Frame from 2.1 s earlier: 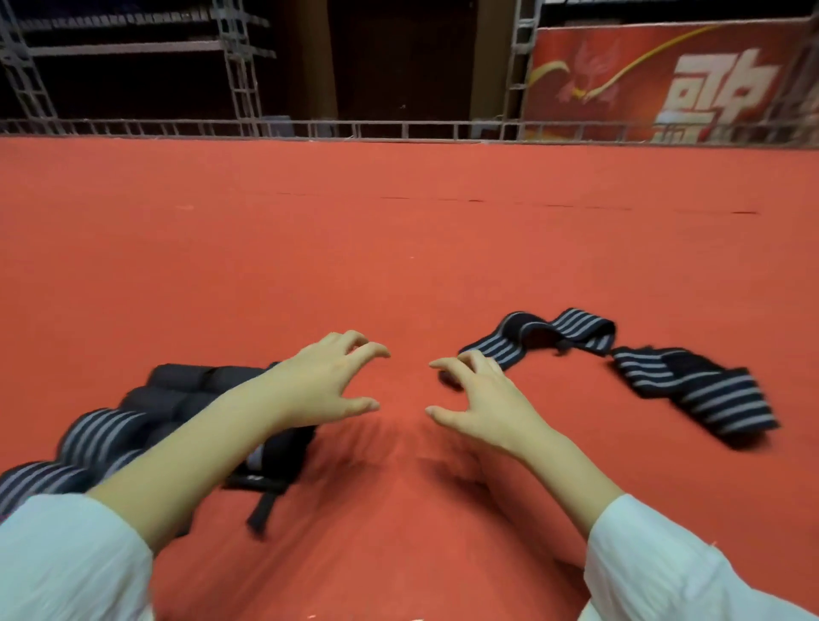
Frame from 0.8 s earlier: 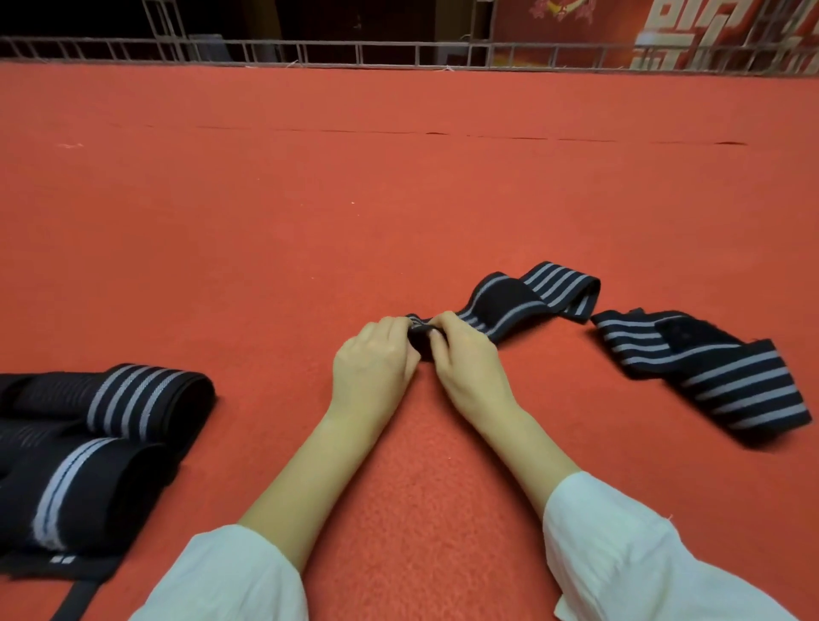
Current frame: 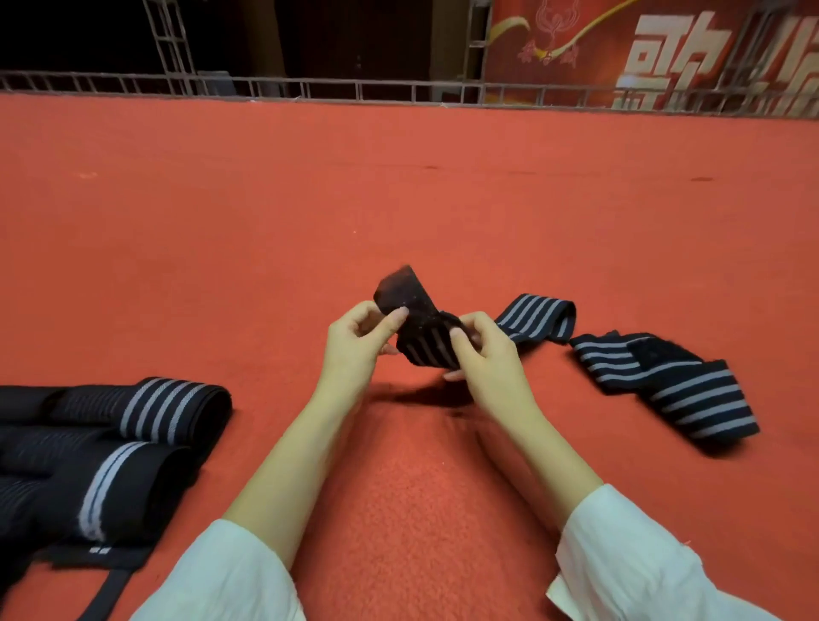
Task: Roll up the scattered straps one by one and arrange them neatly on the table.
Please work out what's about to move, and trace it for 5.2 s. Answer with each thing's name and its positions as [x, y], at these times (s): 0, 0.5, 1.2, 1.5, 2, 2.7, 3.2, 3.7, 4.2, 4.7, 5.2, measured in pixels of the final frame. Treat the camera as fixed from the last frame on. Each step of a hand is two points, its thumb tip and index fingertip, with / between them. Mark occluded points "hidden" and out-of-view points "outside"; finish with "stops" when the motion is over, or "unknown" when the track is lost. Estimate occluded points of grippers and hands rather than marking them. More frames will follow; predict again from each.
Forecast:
black strap with gray stripes: [493, 330] [585, 416] hidden hidden outside [507, 524] [505, 528] [519, 519] stops
black strap with gray stripes: [668, 380] [668, 380] [668, 380] [668, 380] [668, 380] [668, 380] [677, 387] [662, 396] stops
left hand: [401, 313]/[400, 320] [498, 149]/[509, 114] unknown
right hand: [454, 328]/[446, 333] [555, 230]/[536, 224] unknown

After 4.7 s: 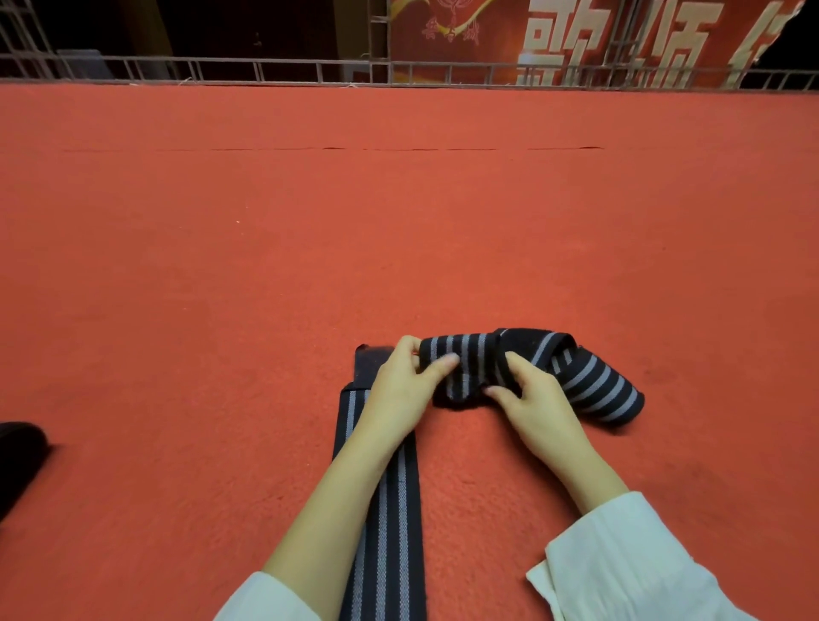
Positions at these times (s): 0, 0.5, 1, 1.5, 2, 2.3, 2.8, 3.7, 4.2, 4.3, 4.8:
black strap with gray stripes: [531, 362] [528, 358] [509, 317] hidden hidden hidden hidden [337, 616] [368, 529] [367, 527] [366, 490]
left hand: [455, 352]/[437, 356] [426, 360]/[447, 314] [430, 235]/[419, 261] unknown
right hand: [484, 389]/[479, 375] [487, 377]/[489, 376] [519, 352]/[510, 337] outside/[795, 42] unknown

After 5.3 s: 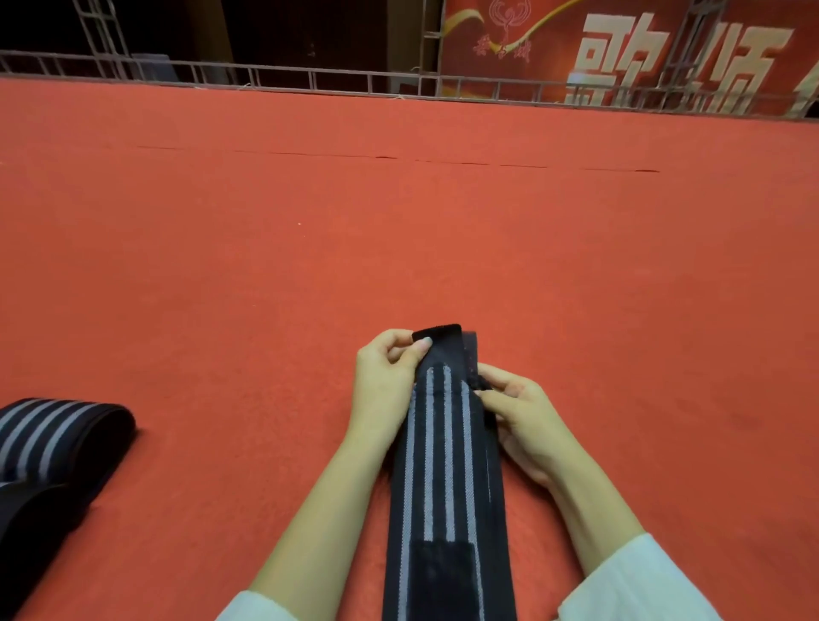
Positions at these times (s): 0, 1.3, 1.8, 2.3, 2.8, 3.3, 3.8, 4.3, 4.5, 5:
black strap with gray stripes: [444, 480] [459, 474] [461, 475] [460, 479] [467, 479] [469, 480] [470, 483] [471, 486] [471, 486] [459, 474]
left hand: [424, 337]/[427, 343] [439, 334]/[441, 332] [443, 332]/[439, 337] [465, 342]/[450, 320] [470, 350]/[470, 348] [455, 350]/[468, 353] [458, 354]/[462, 361] [464, 349]/[455, 364] [463, 348]/[455, 364] [452, 358]/[458, 353]
right hand: [462, 396]/[441, 364] [459, 380]/[454, 354] [457, 382]/[453, 356] [466, 368]/[465, 365] [474, 362]/[471, 357] [474, 359]/[469, 355] [468, 364]/[476, 355] [475, 358]/[471, 358] [483, 353]/[473, 359] [459, 386]/[463, 362]

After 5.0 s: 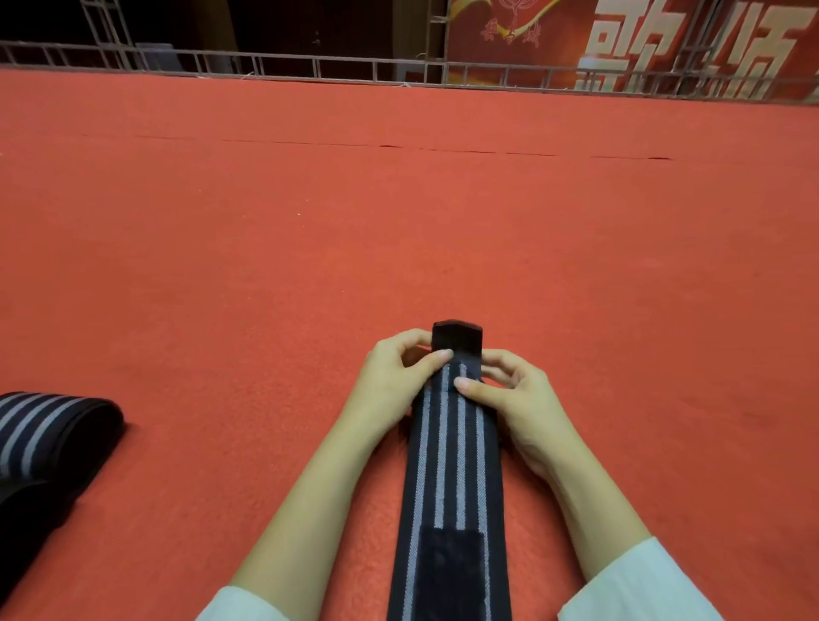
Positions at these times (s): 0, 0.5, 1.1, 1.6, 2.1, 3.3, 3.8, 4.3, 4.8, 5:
black strap with gray stripes: [453, 474] [451, 484] [454, 478] [454, 487] [455, 466] [451, 458] [455, 442] [455, 439] [456, 429] [455, 422]
left hand: [447, 354]/[454, 349] [444, 371]/[466, 354] [455, 376]/[454, 361] [457, 384]/[456, 370] [451, 369]/[449, 352] [455, 368]/[453, 346] [447, 368]/[452, 333] [462, 354]/[455, 359] [459, 371]/[449, 329] [450, 378]/[448, 337]
right hand: [455, 383]/[459, 357] [470, 363]/[449, 371] [460, 367]/[452, 370] [459, 370]/[448, 364] [454, 379]/[456, 355] [454, 370]/[466, 330] [454, 374]/[462, 352] [452, 372]/[466, 344] [462, 361]/[463, 348] [456, 355]/[466, 333]

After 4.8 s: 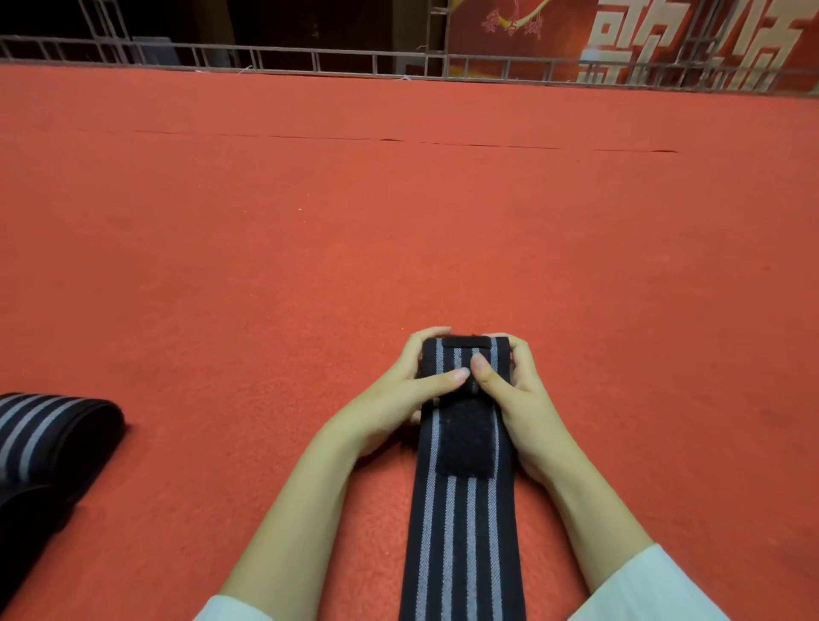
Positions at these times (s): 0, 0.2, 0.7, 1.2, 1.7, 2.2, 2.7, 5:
black strap with gray stripes: [466, 429] [465, 421] [466, 411] [459, 405] [464, 401] [468, 409] [467, 394] outside
left hand: [469, 369]/[458, 326] [459, 376]/[456, 334] [469, 334]/[461, 347] [462, 351]/[450, 315] [464, 369]/[451, 321] [474, 376]/[473, 340] [481, 358]/[455, 323] outside
right hand: [472, 359]/[472, 346] [465, 353]/[475, 330] [487, 361]/[482, 342] [466, 389]/[468, 335] [475, 357]/[466, 343] [497, 341]/[478, 342] [471, 364]/[483, 335] outside

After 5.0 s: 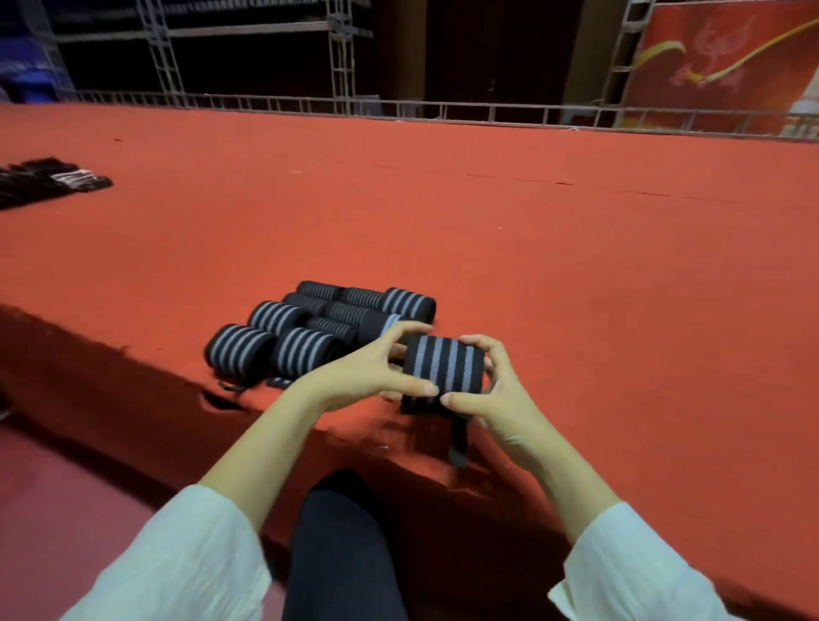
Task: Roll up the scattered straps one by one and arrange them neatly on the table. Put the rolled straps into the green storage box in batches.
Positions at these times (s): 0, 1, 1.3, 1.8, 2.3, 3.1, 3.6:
black strap with gray stripes: [443, 373] [363, 371] [360, 372] [368, 377] [365, 382] [461, 356] [476, 380]
rolled black strap with double gray stripe: [381, 329] [381, 329] [381, 329] [391, 334] [394, 338] [525, 371] [541, 404]
left hand: [438, 389]/[439, 332] [352, 390]/[372, 339] [348, 388]/[369, 336] [362, 392]/[386, 340] [357, 406]/[380, 343] [485, 395]/[466, 338] [492, 413]/[480, 364]
right hand: [438, 405]/[456, 341] [355, 399]/[380, 347] [350, 398]/[376, 347] [383, 335]/[384, 304] [379, 354]/[400, 329] [493, 390]/[542, 358] [539, 436]/[544, 389]

